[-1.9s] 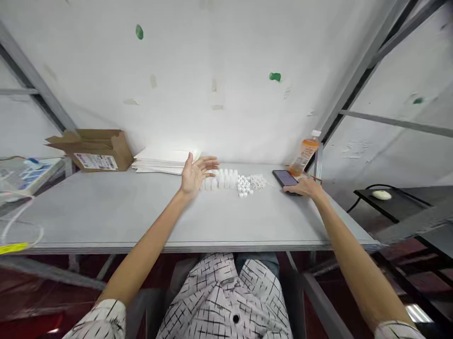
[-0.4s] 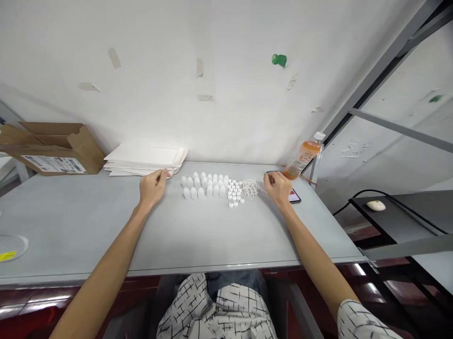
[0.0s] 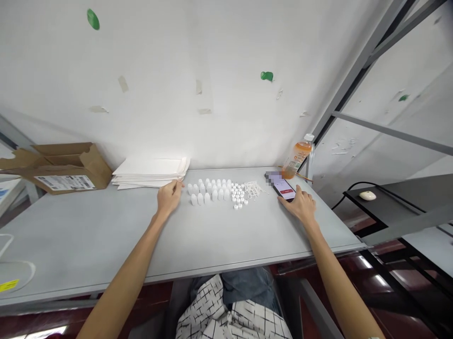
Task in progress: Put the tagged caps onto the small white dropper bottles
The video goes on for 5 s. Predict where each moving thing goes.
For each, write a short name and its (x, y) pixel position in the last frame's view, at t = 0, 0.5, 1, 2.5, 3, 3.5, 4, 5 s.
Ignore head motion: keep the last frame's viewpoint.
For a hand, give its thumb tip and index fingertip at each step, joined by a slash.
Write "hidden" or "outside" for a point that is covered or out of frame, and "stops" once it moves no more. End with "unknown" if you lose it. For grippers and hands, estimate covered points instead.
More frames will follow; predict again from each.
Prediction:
small white dropper bottle: (221, 195) (221, 195) (221, 195) (221, 195) (221, 195) (215, 205) (224, 212) (222, 209)
left hand: (181, 180)/(184, 188) (177, 180)/(181, 187) (177, 181)/(181, 190) (180, 186)/(180, 186) (196, 203)/(191, 199) (217, 210)/(214, 204) (225, 215)/(226, 212) (225, 212)/(224, 208)
right hand: (280, 197)/(298, 186) (274, 187)/(290, 182) (266, 180)/(266, 186) (266, 180)/(269, 195) (267, 180)/(272, 194) (261, 180)/(265, 190) (252, 194)/(251, 196) (253, 192)/(252, 193)

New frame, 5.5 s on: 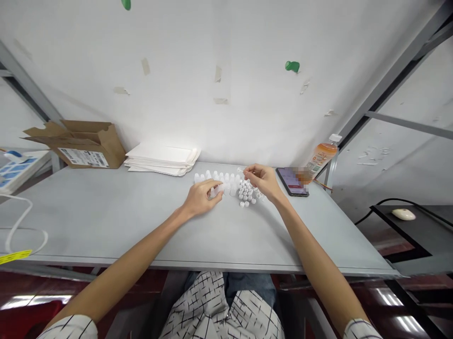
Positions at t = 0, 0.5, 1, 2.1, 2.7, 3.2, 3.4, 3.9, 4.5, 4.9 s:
small translucent cap tag: (241, 172) (235, 186) (234, 187) (232, 191) (231, 191) (230, 189) (231, 190) (230, 191) (232, 186) (232, 185)
left hand: (220, 192)/(223, 186) (226, 196)/(229, 191) (227, 196)/(230, 190) (226, 196)/(229, 179) (226, 198)/(228, 178) (227, 197)/(228, 183) (227, 197)/(228, 189) (226, 196)/(225, 189) (228, 189)/(227, 184) (226, 186)/(227, 183)
right hand: (244, 172)/(245, 175) (237, 185)/(237, 187) (236, 187)/(235, 191) (232, 193)/(232, 196) (232, 194)/(227, 193) (232, 192)/(231, 189) (230, 193)/(229, 191) (231, 194)/(228, 193) (235, 189)/(231, 183) (234, 188)/(231, 183)

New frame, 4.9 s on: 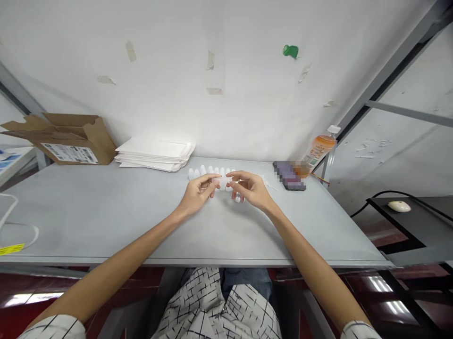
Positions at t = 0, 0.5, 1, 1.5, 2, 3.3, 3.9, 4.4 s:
left hand: (220, 181)/(222, 178) (222, 186)/(224, 180) (221, 189)/(224, 183) (220, 189)/(226, 185) (222, 183)/(224, 184) (224, 191)/(229, 185) (222, 187)/(225, 180) (222, 189)/(225, 182)

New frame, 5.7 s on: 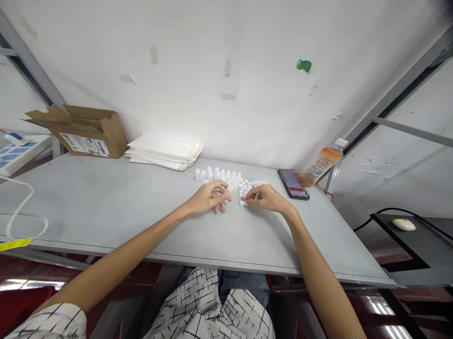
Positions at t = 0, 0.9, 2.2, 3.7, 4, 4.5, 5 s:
small white dropper bottle: (226, 193) (229, 200) (232, 201) (226, 196) stops
white dropper cap: (242, 202) (246, 201) (236, 192) stops
left hand: (233, 196)/(228, 192) (232, 208)/(229, 203) (235, 207)/(236, 204) (232, 193)/(229, 198) (232, 195)/(231, 197) (231, 201)/(234, 195) (232, 199)/(235, 197)
right hand: (247, 202)/(245, 203) (251, 202)/(247, 205) (235, 195)/(235, 193) (233, 197)/(230, 194) (233, 195)/(231, 196) (234, 189)/(243, 203) (232, 194)/(233, 197)

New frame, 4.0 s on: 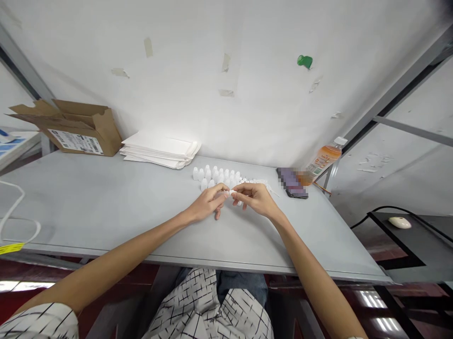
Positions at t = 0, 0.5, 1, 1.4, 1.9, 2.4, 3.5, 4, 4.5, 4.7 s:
right hand: (232, 194)/(230, 195) (232, 188)/(242, 203) (231, 194)/(232, 197) (231, 193)/(233, 199) (233, 186)/(243, 204) (233, 195)/(233, 196) (235, 191)/(235, 197) (234, 187)/(243, 203) stops

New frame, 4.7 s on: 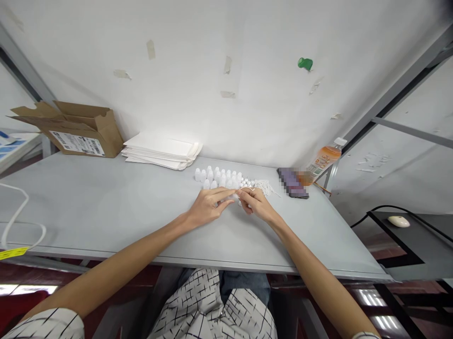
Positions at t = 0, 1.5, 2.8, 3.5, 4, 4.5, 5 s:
small white dropper bottle: (231, 198) (231, 188) (224, 189) (224, 191) (220, 193) stops
small translucent cap tag: hidden (244, 182) (239, 188) (239, 190) (235, 192) (232, 194) (232, 195)
white dropper cap: (237, 194) (238, 186) (231, 188) (231, 191) (228, 191) stops
left hand: (233, 200)/(238, 192) (231, 191)/(232, 186) (229, 190)/(228, 190) (228, 181)/(223, 196) (232, 191)/(232, 194) (229, 192)/(229, 194) (229, 193)/(229, 195)
right hand: (235, 190)/(248, 204) (247, 187)/(248, 187) (243, 189)/(241, 189) (244, 185)/(241, 185) (240, 188)/(236, 185) (237, 191)/(235, 191) (237, 190)/(235, 192)

